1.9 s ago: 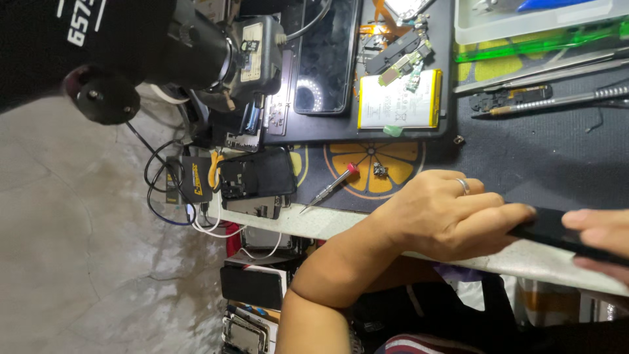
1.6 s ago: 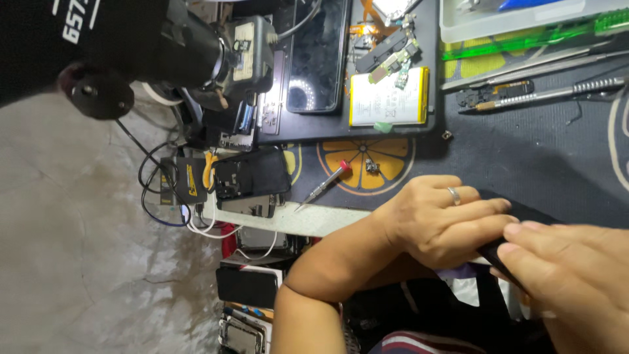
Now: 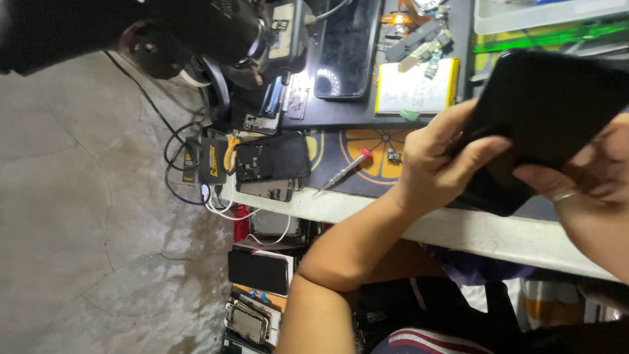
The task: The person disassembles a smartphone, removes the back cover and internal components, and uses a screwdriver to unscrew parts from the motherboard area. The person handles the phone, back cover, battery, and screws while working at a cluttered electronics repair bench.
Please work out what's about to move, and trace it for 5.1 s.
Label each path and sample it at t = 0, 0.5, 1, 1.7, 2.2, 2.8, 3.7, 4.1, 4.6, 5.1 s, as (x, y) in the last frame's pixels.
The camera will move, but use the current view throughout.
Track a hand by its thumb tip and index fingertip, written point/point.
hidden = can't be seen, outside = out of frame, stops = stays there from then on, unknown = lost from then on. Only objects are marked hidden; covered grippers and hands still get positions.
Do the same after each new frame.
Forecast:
black Redmi phone with four-lens camera: (541, 126) (439, 99) (345, 84) (369, 31) (370, 43) (363, 52) (309, 117) stops
left hand: (502, 146)/(489, 104) (446, 186)/(408, 126) (365, 130)/(331, 95) (367, 62)/(330, 36) (378, 61)/(334, 34) (343, 71)/(320, 37) (367, 120)/(355, 116) (288, 114)/(288, 126) (257, 107)/(228, 96) (223, 170)/(207, 167)
right hand: (525, 169)/(527, 154) (447, 141)/(463, 118) (422, 131)/(427, 125) (425, 131)/(431, 127) (418, 132)/(423, 128) (416, 129)/(421, 130) (385, 176)/(373, 154) (393, 158)/(388, 155) (408, 127)/(396, 127) (414, 117)/(399, 117)

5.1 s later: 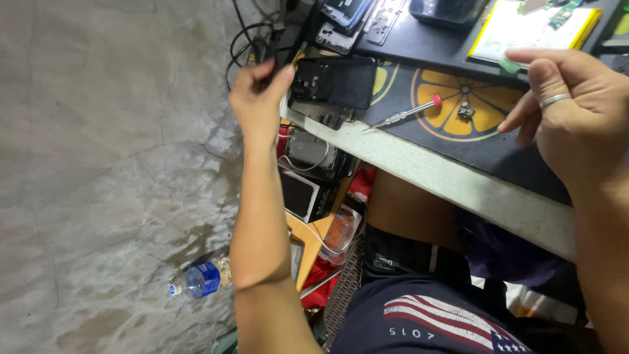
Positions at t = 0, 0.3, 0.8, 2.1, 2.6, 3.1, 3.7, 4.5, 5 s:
black phone body with orange-edged battery: (298, 41) (306, 81) (470, 100) (562, 97) (543, 104) outside outside outside outside
black back cover with white label: (298, 41) (306, 81) (470, 100) (562, 97) (543, 104) (619, 93) (622, 96) (579, 88) (570, 83)
left hand: (288, 73)/(273, 64) (284, 134)/(277, 124) (385, 154)/(431, 146) (502, 161)/(510, 137) (486, 150)/(505, 123) (596, 172)/(584, 118) (591, 154)/(592, 103) (550, 139)/(564, 105) (526, 133)/(557, 113)
right hand: (534, 65)/(512, 62) (485, 95)/(478, 86) (510, 84)/(507, 61) outside (627, 65)/(536, 62) outside outside outside outside

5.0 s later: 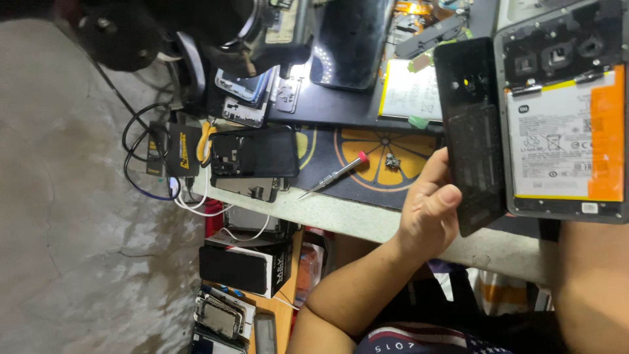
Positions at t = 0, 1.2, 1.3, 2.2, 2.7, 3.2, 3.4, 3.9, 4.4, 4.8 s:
black phone body with orange-edged battery: (568, 118) (575, 119) (578, 120) (583, 119) (577, 114) (576, 115) (567, 113) (567, 116) (570, 110) (574, 112)
black back cover with white label: (472, 136) (483, 136) (489, 138) (473, 130) (468, 124) (466, 126) (457, 123) (460, 121) (468, 119) (476, 126)
left hand: (451, 193)/(470, 160) (463, 196)/(480, 163) (467, 199)/(482, 160) (427, 182)/(485, 169) (422, 168)/(488, 173) (415, 171)/(488, 178) (408, 162)/(479, 163) (414, 165)/(476, 168) (419, 167)/(482, 166) (438, 188)/(484, 169)
right hand: (622, 53)/(586, 71) (609, 50)/(566, 65) (609, 49)/(566, 64) (623, 50)/(570, 61) (624, 53)/(567, 63) outside/(570, 62) outside/(571, 62) outside/(573, 55) outside/(601, 57) outside/(608, 47)

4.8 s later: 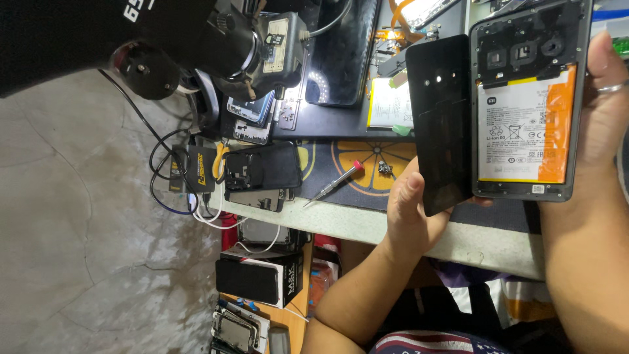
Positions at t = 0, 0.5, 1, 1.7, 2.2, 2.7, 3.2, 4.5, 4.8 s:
black Redmi phone with four-lens camera: (340, 51) (340, 51) (340, 51) (340, 51) (340, 51) (349, 60) (364, 127) (506, 128) (437, 103)
black phone body with orange-edged battery: (528, 103) (508, 122) (504, 112) (519, 142) (511, 107) (520, 103) (495, 124) (501, 125) (510, 115)
black back cover with white label: (440, 123) (492, 122) (492, 111) (519, 142) (511, 107) (520, 103) (495, 124) (501, 125) (510, 115)
left hand: (411, 180)/(456, 161) (487, 197)/(475, 155) (482, 198)/(470, 151) (539, 236)/(479, 166) (369, 131)/(356, 89) (341, 109)/(349, 75) (324, 186)/(306, 161) (420, 194)/(423, 186) (384, 177)/(374, 148)
right hand: (608, 52)/(546, 44) (509, 118)/(543, 28) (528, 95)/(535, 28) (583, 71)/(531, 55) (536, 74)/(491, 57) (544, 73)/(480, 63) (536, 89)/(487, 72) (586, 56)/(511, 66) (604, 56)/(528, 36)

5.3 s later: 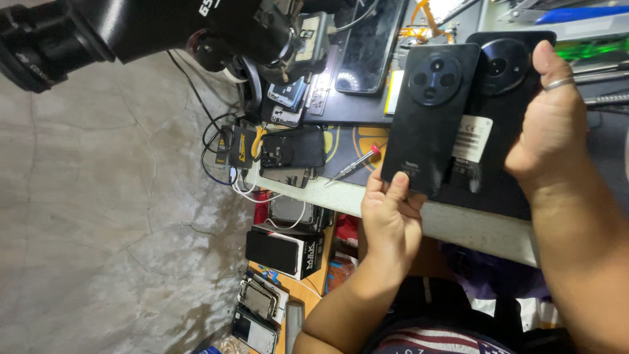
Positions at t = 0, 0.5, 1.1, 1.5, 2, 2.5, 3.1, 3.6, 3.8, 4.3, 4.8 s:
black Redmi phone with four-lens camera: (429, 120) (406, 128) (398, 125) (403, 124) (409, 128) (416, 131) (466, 114) (482, 126) (468, 137) (432, 141) (355, 100)
black phone body with orange-edged battery: (494, 116) (482, 122) (482, 124) (479, 124) (482, 119) (480, 115) (497, 96) (546, 82) (529, 88) (469, 134) (371, 101)
black back cover with white label: (494, 116) (482, 122) (482, 124) (479, 124) (482, 119) (480, 115) (499, 101) hidden hidden hidden hidden
left hand: (401, 175)/(393, 158) (396, 188)/(386, 171) (397, 187)/(384, 170) (402, 187)/(385, 168) (418, 189)/(401, 158) (417, 191)/(397, 159) (422, 179)/(427, 157) (478, 206)/(428, 159) (469, 209)/(427, 163) (439, 207)/(407, 158) (367, 144)/(338, 114)
right hand: (548, 43)/(498, 35) (516, 53)/(470, 63) (512, 64)/(472, 80) (508, 67)/(466, 70) (509, 66)/(461, 60) (494, 71)/(484, 58) (531, 83)/(457, 76) (558, 100)/(484, 75) (538, 133)/(534, 47) (489, 117)/(469, 74) (457, 115)/(469, 72)

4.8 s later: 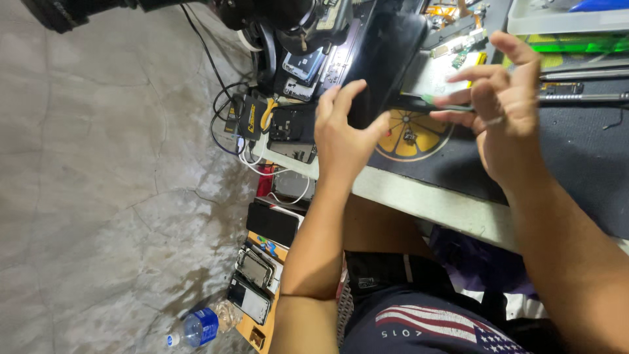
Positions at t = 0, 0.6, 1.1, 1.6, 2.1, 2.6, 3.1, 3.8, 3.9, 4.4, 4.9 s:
black Redmi phone with four-lens camera: (383, 64) (391, 20) (360, 51) stops
light blue phone back housing: (305, 63) (305, 63) (305, 63) (307, 61) (302, 51) (294, 69) (328, 124) (421, 112) (389, 105) (337, 118) (481, 176)
opened phone chassis with grey metal plate: hidden hidden hidden hidden hidden (300, 74) (335, 131) (443, 133) (436, 117) (499, 84) (603, 96)
left hand: (384, 116)/(360, 81) (405, 47)/(378, 18) (356, 80)/(344, 78) (319, 73)/(296, 57) (293, 59)/(282, 55) (299, 98)/(278, 85) (320, 181)/(297, 159) (395, 174)/(372, 143) (375, 169)/(353, 142) (341, 174)/(316, 155) (435, 216)/(431, 185)
right hand: (485, 90)/(502, 48) (575, 60)/(525, 94) (543, 63)/(510, 95) (540, 76)/(521, 96) (544, 73)/(526, 95) (539, 74)/(517, 94) (413, 127)/(387, 115) (521, 67)/(442, 80) (500, 72)/(439, 79) (531, 62)/(512, 47) (628, 43)/(546, 38)

